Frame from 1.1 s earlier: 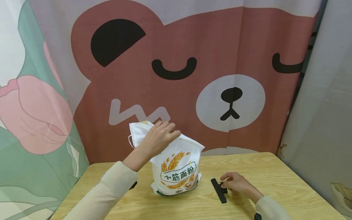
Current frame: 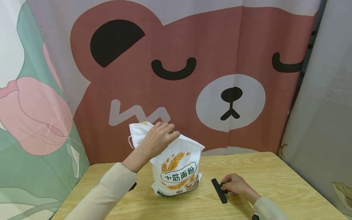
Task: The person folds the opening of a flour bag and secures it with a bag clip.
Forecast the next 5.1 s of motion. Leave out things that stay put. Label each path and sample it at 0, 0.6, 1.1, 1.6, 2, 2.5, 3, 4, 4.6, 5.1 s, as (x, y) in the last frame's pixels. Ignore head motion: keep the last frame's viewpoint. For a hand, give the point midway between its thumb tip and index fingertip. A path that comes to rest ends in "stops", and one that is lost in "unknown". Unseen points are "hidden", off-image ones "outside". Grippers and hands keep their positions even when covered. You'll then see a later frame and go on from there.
black bag clip: (220, 191) (220, 191) (220, 190) (220, 191) (220, 190) (220, 190) (219, 187) (218, 185) (218, 185) (218, 183)
right hand: (223, 187) (224, 188) (224, 187) (223, 185) (223, 185) (222, 185) (222, 183) (222, 182) stops

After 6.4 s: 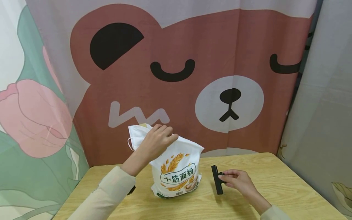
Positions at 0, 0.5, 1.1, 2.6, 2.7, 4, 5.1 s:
black bag clip: (218, 180) (217, 178) (219, 173) (219, 168) (219, 168) (218, 164) (216, 159)
right hand: (223, 176) (223, 175) (225, 171) (225, 164) (225, 164) (224, 161) (223, 157)

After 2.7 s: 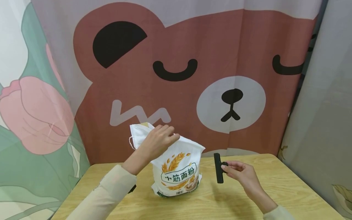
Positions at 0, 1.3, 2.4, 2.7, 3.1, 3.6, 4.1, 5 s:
black bag clip: (219, 168) (219, 164) (217, 159) (216, 158) (216, 158) (216, 156) (215, 154) (211, 153)
right hand: (226, 164) (225, 162) (224, 157) (223, 156) (222, 157) (223, 156) (222, 155) (218, 155)

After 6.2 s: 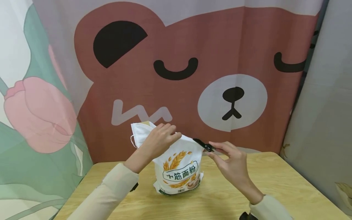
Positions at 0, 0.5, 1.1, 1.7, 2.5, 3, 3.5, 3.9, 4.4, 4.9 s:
black bag clip: (203, 145) (199, 145) (196, 147) (192, 144) (188, 141) (188, 138) (188, 139) (188, 139) (189, 140) (191, 138)
right hand: (211, 149) (205, 149) (202, 150) (198, 149) (193, 146) (193, 144) (192, 143) (193, 143) (193, 143) (195, 141)

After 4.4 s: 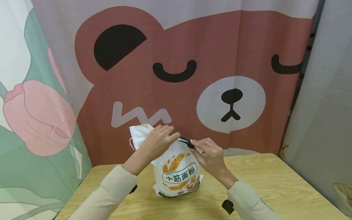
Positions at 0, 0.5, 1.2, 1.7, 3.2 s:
black bag clip: (186, 142) (189, 141) (190, 137) (192, 136) (191, 133)
left hand: (176, 136) (177, 134) (181, 132) (181, 129) (181, 123)
right hand: (191, 146) (193, 143) (197, 138) (201, 139) (202, 143)

